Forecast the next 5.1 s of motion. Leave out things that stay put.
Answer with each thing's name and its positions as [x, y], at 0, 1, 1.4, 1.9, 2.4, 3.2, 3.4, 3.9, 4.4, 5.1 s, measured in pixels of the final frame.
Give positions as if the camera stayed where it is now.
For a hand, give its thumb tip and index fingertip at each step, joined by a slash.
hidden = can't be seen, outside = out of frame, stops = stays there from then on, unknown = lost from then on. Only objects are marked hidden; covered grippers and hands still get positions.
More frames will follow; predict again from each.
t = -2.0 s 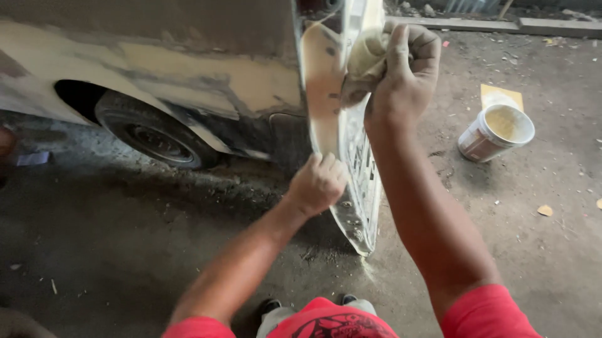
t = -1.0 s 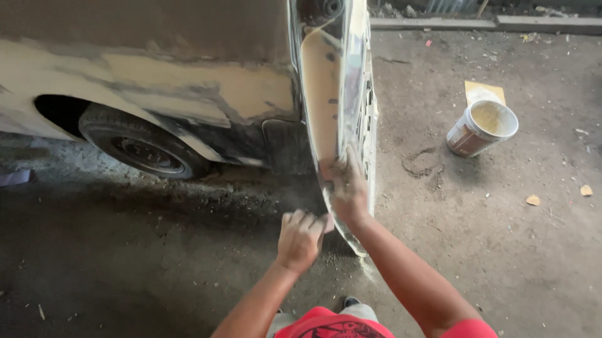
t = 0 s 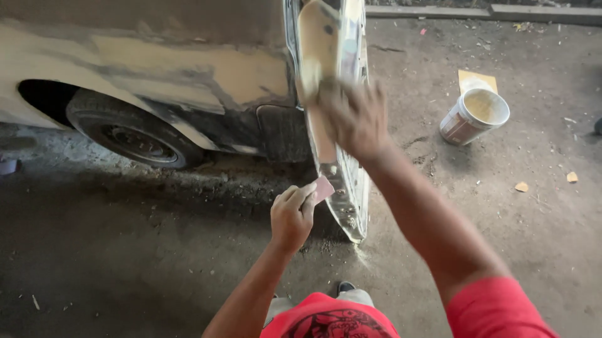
crumpled dusty beige rag: [313, 77] [318, 191] [320, 188] [314, 184] [313, 184] [284, 79] hidden hidden hidden hidden
reddish-brown sandpaper piece: [321, 190] [330, 170] [332, 175] [332, 154] [328, 139] [327, 138] [337, 81] [335, 70] [331, 77] [325, 86]
left hand: [312, 195]/[312, 187] [321, 178]/[316, 180] [330, 190]/[330, 181] [320, 193]/[315, 180] [321, 189]/[313, 177] [296, 97]/[277, 69] [319, 48]/[294, 12] [314, 56]/[300, 20] [306, 49]/[305, 15] [294, 88]/[306, 57]
right hand: [315, 97]/[316, 88] [324, 199]/[321, 172] [332, 179]/[330, 174] [335, 150]/[341, 148] [337, 128]/[354, 108] [328, 138]/[352, 102] [331, 75]/[371, 44] [324, 75]/[378, 16] [322, 88]/[359, 51] [324, 83]/[369, 37]

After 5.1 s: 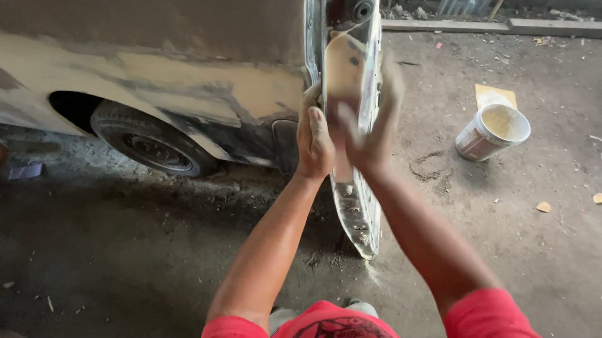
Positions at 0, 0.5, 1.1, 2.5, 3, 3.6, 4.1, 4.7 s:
reddish-brown sandpaper piece: [342, 111] [344, 85] [341, 86] [346, 62] [348, 60] [351, 57] [359, 70] [367, 63]
left hand: [313, 113]/[325, 82] [314, 117]/[322, 93] [312, 116]/[323, 93] [315, 119]/[326, 97] [319, 125]/[330, 103] [322, 127]/[329, 106] stops
right hand: [341, 107]/[389, 66] [342, 79]/[398, 35] [338, 85]/[383, 48] [338, 70]/[395, 30] [345, 63]/[397, 20] [339, 63]/[396, 16] [355, 61]/[365, 56] [341, 50]/[364, 68]

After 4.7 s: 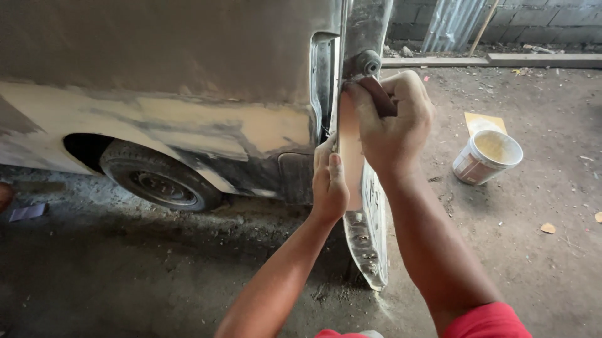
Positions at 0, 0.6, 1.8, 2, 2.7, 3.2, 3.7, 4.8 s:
crumpled dusty beige rag: hidden hidden hidden hidden hidden [320, 145] [324, 162] [342, 123]
reddish-brown sandpaper piece: [377, 96] [370, 86] [369, 118] [365, 98] [367, 100] [363, 119] [358, 108] [390, 179]
van door with body filler patch: [359, 167] [358, 165] [362, 165] [359, 163] [361, 162] [360, 166] [358, 169] [372, 167]
left hand: [334, 155]/[337, 133] [332, 157]/[335, 135] [334, 160]/[339, 139] [334, 161]/[337, 138] [333, 159]/[336, 137] [327, 161]/[321, 137] [330, 163]/[323, 142] [356, 137]/[352, 123]
right hand: [353, 85]/[375, 100] [351, 80]/[371, 98] [350, 100]/[372, 119] [351, 84]/[374, 104] [353, 89]/[374, 114] [349, 100]/[370, 121] [345, 88]/[368, 106] [382, 175]/[390, 178]

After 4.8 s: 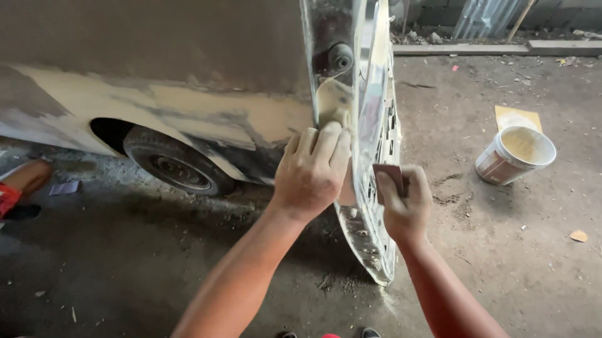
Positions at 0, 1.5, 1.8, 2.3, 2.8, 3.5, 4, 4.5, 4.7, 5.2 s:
crumpled dusty beige rag: [333, 119] [343, 155] [327, 158] [318, 160] [325, 165] [318, 163] [320, 165] [319, 166] [320, 166] [317, 177]
reddish-brown sandpaper piece: [388, 178] [396, 171] [346, 87] [334, 94] [333, 85] [328, 97] [327, 100] [327, 97] [319, 85] [355, 152]
van door with body filler patch: [361, 166] [360, 162] [353, 167] [344, 162] [343, 166] [341, 163] [342, 168] [339, 166] [342, 167] [348, 164]
left hand: [346, 134]/[343, 120] [342, 166]/[339, 159] [334, 158]/[334, 145] [329, 155]/[321, 141] [331, 158]/[323, 148] [328, 157]/[320, 146] [330, 157]/[321, 145] [328, 158]/[323, 147] [328, 157]/[323, 147] [325, 168]/[325, 148]
right hand: [381, 174]/[389, 178] [396, 171]/[396, 166] [342, 88]/[350, 89] [332, 88]/[343, 103] [332, 81]/[337, 88] [327, 106]/[330, 107] [333, 93]/[335, 100] [335, 98]/[333, 95] [327, 88]/[330, 94] [360, 142]/[347, 137]

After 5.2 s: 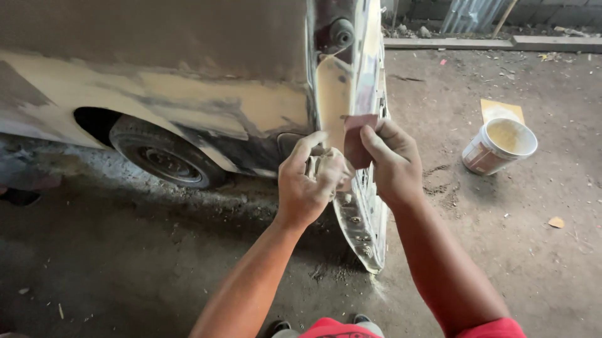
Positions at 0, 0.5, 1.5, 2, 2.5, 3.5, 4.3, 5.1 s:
crumpled dusty beige rag: [322, 163] [343, 172] [350, 161] [327, 138] [320, 125] [316, 133] [321, 132] [322, 137]
reddish-brown sandpaper piece: [359, 138] [366, 142] [361, 99] [358, 72] [349, 87] [341, 90] [343, 66] [341, 78]
left hand: [331, 154]/[330, 134] [354, 164]/[346, 148] [361, 160]/[354, 149] [342, 127]/[329, 118] [340, 119]/[319, 117] [329, 116]/[319, 124] [331, 119]/[323, 127] [330, 122]/[321, 130]
right hand: [365, 128]/[352, 123] [371, 142]/[365, 138] [370, 158]/[367, 141] [362, 78]/[378, 85] [345, 94]/[361, 81] [338, 77]/[349, 103] [344, 66]/[364, 100] [341, 76]/[362, 104]

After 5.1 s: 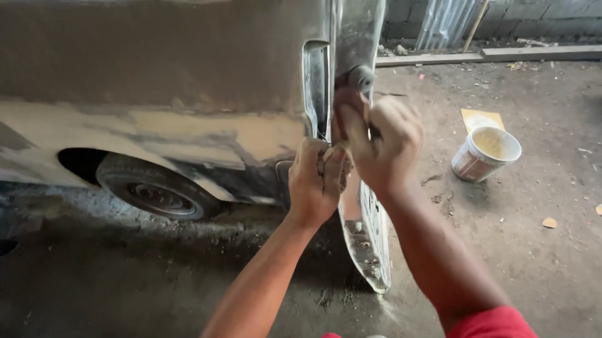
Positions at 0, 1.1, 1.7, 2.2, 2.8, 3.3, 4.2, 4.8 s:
crumpled dusty beige rag: [333, 164] [336, 162] [334, 155] [332, 156] [334, 157] [332, 158] [336, 153] [318, 143]
reddish-brown sandpaper piece: [350, 106] [355, 116] [353, 115] [353, 115] [351, 111] [352, 113] [350, 99] [363, 135]
left hand: [340, 149]/[330, 157] [343, 147]/[333, 152] [340, 144]/[331, 153] [340, 148]/[331, 155] [339, 145]/[330, 151] [340, 144]/[331, 150] [339, 141]/[333, 151] [334, 142]/[323, 132]
right hand: [349, 104]/[372, 130] [355, 114]/[379, 138] [352, 114]/[370, 137] [353, 110]/[346, 108] [351, 98]/[353, 114] [356, 96]/[361, 117] [346, 102]/[349, 119] [355, 135]/[371, 151]

